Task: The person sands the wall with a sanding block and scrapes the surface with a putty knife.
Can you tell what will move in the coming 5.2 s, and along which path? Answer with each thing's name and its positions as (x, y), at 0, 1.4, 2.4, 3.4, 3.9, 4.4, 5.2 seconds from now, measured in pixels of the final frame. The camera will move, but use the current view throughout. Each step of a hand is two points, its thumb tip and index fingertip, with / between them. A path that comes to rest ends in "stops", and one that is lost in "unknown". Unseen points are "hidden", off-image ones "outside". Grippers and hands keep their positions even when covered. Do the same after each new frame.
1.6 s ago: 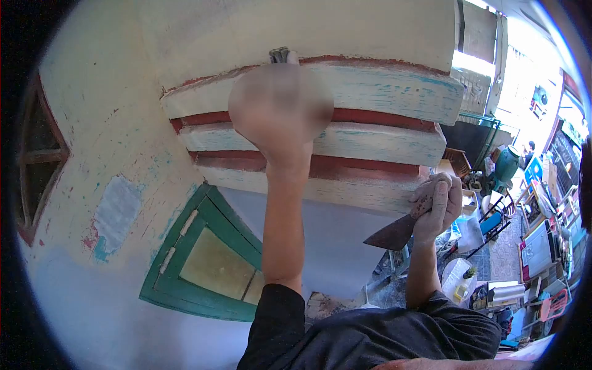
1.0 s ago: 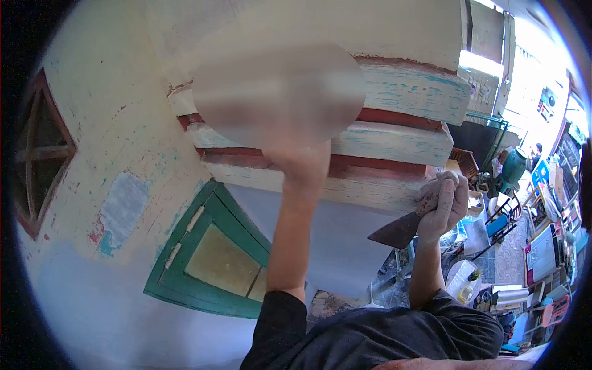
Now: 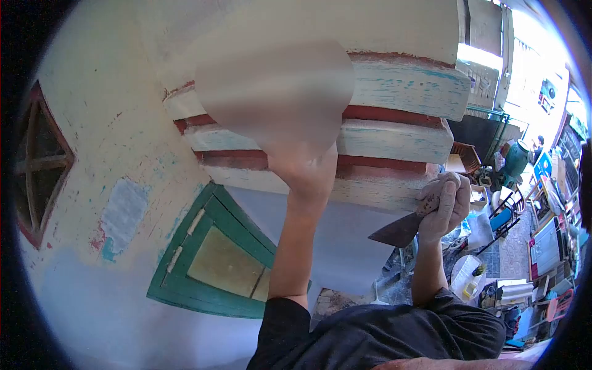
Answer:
wooden-handled putty knife: (410, 224) (410, 223) (411, 225) (394, 221) stops
left hand: (328, 99)/(318, 107) (375, 87)/(363, 100) (296, 66)/(291, 80) (294, 88)/(288, 98) (276, 67)/(271, 79) (296, 101)/(290, 112) (295, 95)/(288, 106)
right hand: (453, 182)/(442, 177) (457, 185)/(444, 177) (454, 180)/(443, 175) (436, 181)/(425, 173) (439, 182)/(428, 172) stops

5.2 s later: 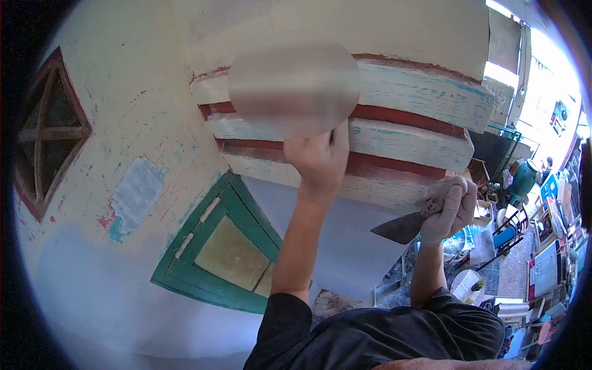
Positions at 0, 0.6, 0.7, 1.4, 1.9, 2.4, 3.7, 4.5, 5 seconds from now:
gray sanding block: hidden hidden hidden hidden hidden (319, 72) (338, 238) (337, 246) (340, 246)
wooden-handled putty knife: (413, 222) (412, 225) (412, 231) (412, 239) (429, 258) (425, 258) (367, 274) (357, 276) (357, 276)
left hand: (334, 91)/(326, 101) (328, 51)/(321, 66) (358, 93)/(348, 108) (401, 78)/(391, 95) (380, 105)/(371, 114) (331, 77)/(321, 90) (325, 221)/(334, 222) (201, 352)/(197, 334) outside
right hand: (460, 188)/(452, 177) (465, 194)/(453, 184) (469, 201)/(453, 192) (470, 207)/(458, 195) (485, 226)/(476, 214) (479, 222)/(471, 209) (342, 235)/(351, 230) (334, 246)/(347, 249) (337, 246)/(353, 252)

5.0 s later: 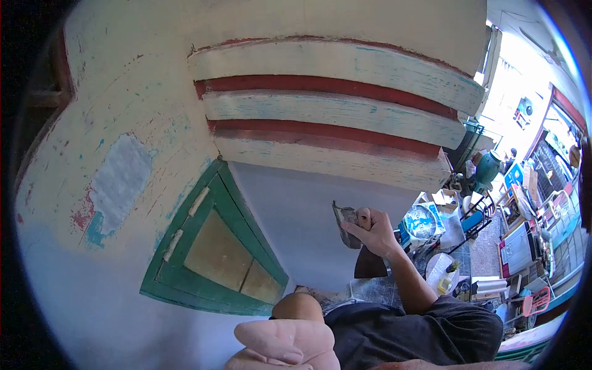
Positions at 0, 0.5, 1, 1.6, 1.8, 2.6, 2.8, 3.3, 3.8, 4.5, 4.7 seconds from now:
gray sanding block: (347, 226) (344, 226) (331, 223) (312, 238) (333, 223) (364, 73) (365, 72) (368, 74) (363, 72) (323, 57) (417, 90)
wooden-handled putty knife: (368, 253) (367, 253) (350, 253) (330, 270) (328, 266) (288, 162) (303, 165) (314, 152) stops
left hand: outside outside (338, 260)/(323, 253) (332, 271)/(327, 262) (326, 277)/(322, 271) (292, 166)/(278, 151) (305, 160)/(295, 144) (311, 151)/(311, 142) (312, 153)/(312, 149) (317, 151)/(310, 149) (311, 154)/(310, 141)
right hand: (345, 226)/(359, 230) (342, 226)/(356, 229) (333, 225)/(346, 230) (313, 242)/(318, 234) (333, 218)/(329, 206) (373, 92)/(349, 70) (365, 90)/(338, 67) (363, 87)/(343, 66) (358, 86)/(337, 64) (318, 78)/(295, 56) (405, 107)/(389, 81)

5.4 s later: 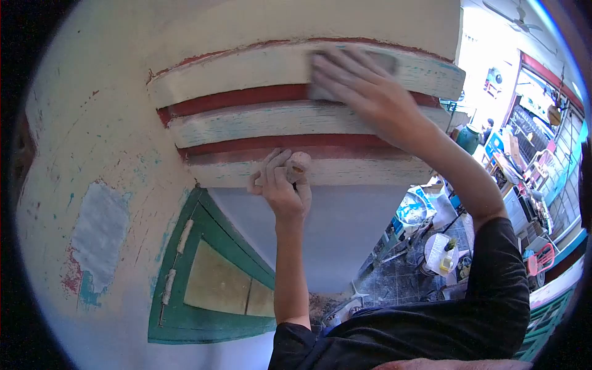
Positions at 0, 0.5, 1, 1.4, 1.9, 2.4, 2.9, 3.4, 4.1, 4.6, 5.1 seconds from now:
gray sanding block: (350, 76) (355, 72) (367, 85) (361, 79) (346, 81) (342, 76) (330, 71) (310, 67) (372, 83) (371, 82) (377, 84)
wooden-handled putty knife: (297, 166) (242, 210) (241, 189) (239, 189) (239, 188) stops
left hand: (295, 163)/(290, 162) (251, 189)/(211, 204) (263, 152)/(238, 173) (261, 154)/(239, 175) (262, 153)/(241, 172) (261, 153)/(241, 174) stops
right hand: (343, 96)/(316, 75) (345, 89)/(320, 68) (360, 105)/(338, 82) (351, 99)/(328, 78) (345, 100)/(322, 78) (338, 95)/(313, 73) (322, 93)/(302, 68) (305, 90)/(279, 71) (362, 101)/(345, 78) (365, 103)/(343, 78) (368, 103)/(350, 80)

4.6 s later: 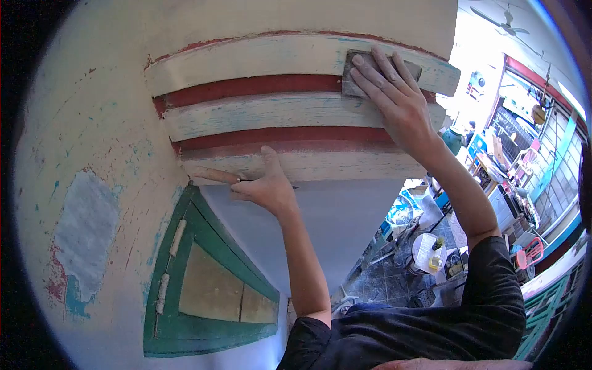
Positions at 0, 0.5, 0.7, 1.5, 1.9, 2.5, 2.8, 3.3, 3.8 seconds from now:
gray sanding block: (377, 76) (382, 78) (323, 45) (353, 80) (246, 46) (241, 42) (385, 79) (368, 71) (294, 63)
right hand: (370, 96)/(351, 71) (373, 97)/(358, 73) (313, 68)/(290, 44) (343, 100)/(323, 76) (246, 75)/(221, 52) (233, 73)/(212, 50) (366, 97)/(355, 68) (351, 89)/(336, 64) (288, 90)/(265, 66)

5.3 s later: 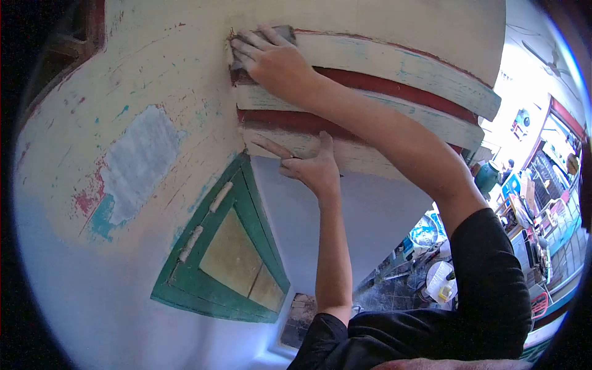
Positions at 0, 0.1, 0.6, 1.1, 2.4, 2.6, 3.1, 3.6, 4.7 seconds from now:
gray sanding block: (264, 46) (312, 56) (263, 47) (437, 95) (312, 53) (261, 47) (460, 98) (261, 42) (352, 62)
right hand: (259, 70)/(245, 52) (307, 77)/(290, 56) (256, 71)/(242, 51) (426, 110)/(418, 83) (302, 75)/(287, 52) (256, 70)/(242, 52) (450, 112)/(442, 89) (248, 62)/(238, 45) (343, 83)/(329, 60)

